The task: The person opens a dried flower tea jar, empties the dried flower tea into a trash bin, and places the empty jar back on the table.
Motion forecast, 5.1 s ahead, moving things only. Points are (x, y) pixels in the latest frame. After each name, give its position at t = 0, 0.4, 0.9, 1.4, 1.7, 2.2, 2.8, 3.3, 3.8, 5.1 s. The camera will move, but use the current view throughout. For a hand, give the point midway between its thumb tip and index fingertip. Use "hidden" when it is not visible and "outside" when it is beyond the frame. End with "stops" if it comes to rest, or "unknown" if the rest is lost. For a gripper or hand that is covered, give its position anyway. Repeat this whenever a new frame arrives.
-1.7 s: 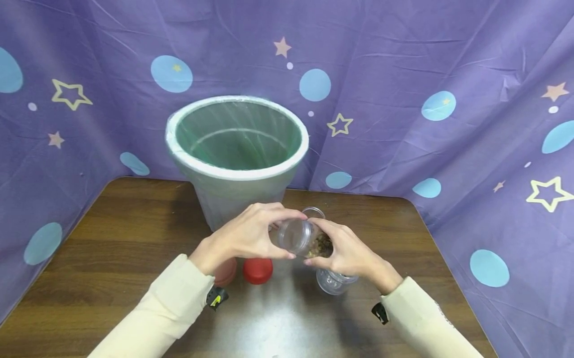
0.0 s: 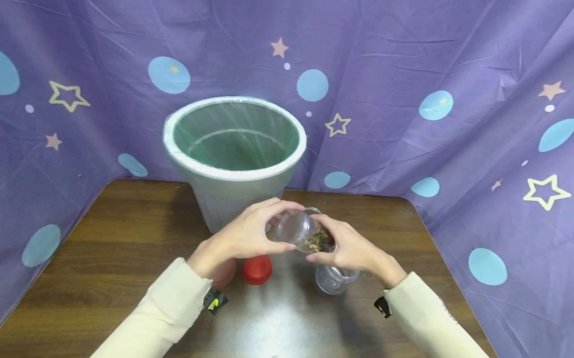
left hand: (293, 229) (291, 230) (292, 224) (291, 222) (292, 223) (296, 220) (291, 229) (292, 232) (291, 229) (282, 215)

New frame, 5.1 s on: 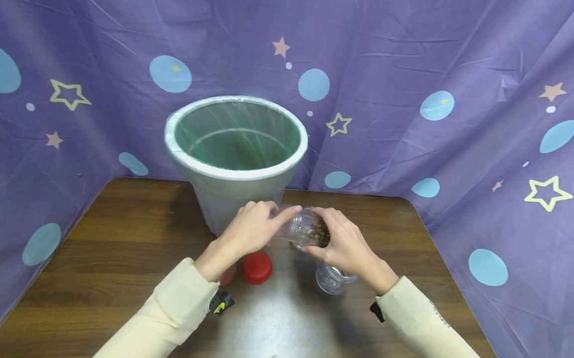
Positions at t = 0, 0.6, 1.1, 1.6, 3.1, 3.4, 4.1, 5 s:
left hand: (283, 215) (288, 224) (288, 230) (288, 231) (285, 224) (289, 229) (289, 228) (286, 216)

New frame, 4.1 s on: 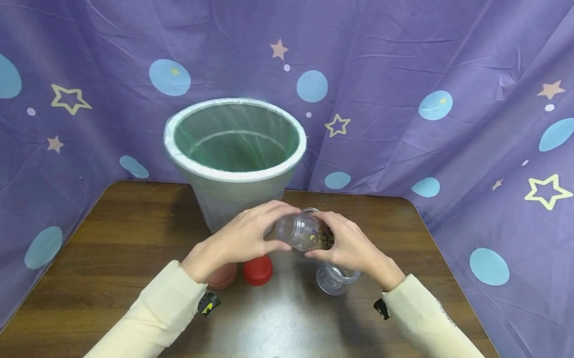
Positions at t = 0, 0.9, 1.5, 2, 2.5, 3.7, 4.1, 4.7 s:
left hand: (288, 229) (286, 217) (286, 231) (290, 232) (293, 227) (290, 226) (290, 225) (294, 223)

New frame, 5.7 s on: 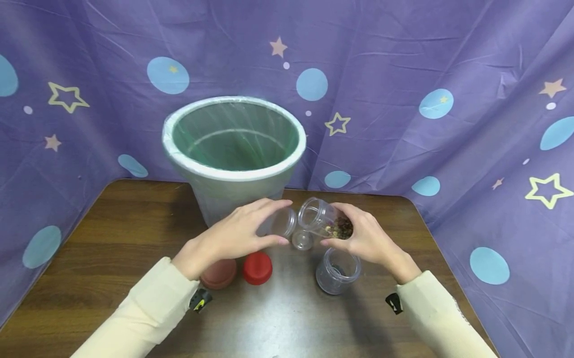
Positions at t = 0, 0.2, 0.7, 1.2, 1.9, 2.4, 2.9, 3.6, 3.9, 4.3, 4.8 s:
clear plastic jar lid: (283, 223) (278, 225) (271, 228) (253, 231) (230, 239) (213, 233) (203, 232) (199, 229) (200, 231) (196, 233) (195, 236)
left hand: (283, 222) (278, 224) (270, 227) (254, 231) (231, 239) (217, 237) (207, 234) (199, 229) (199, 230) (193, 231) (193, 234)

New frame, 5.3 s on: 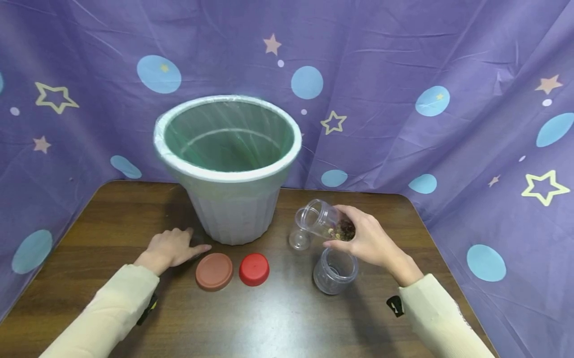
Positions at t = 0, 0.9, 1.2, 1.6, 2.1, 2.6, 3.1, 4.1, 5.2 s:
clear plastic jar of dried flower tea: (326, 222) (327, 222) (329, 222) (331, 221) (331, 220) (337, 213) (338, 200) (338, 188) (339, 175)
left hand: (193, 240) (193, 240) (190, 237) (187, 237) (178, 231) (174, 210) (157, 177) (156, 128) (154, 143)
right hand: (322, 226) (322, 226) (324, 226) (326, 226) (325, 225) (330, 220) (333, 207) (332, 195) (334, 183)

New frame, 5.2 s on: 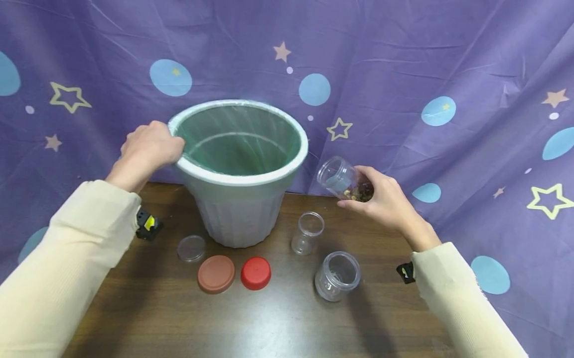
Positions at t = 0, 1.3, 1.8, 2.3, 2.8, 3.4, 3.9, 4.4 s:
clear plastic jar of dried flower tea: (344, 181) (339, 127) (323, 123) (311, 127) (306, 132) stops
right hand: (339, 189) (333, 132) (322, 128) (311, 132) (308, 135) (306, 133) stops

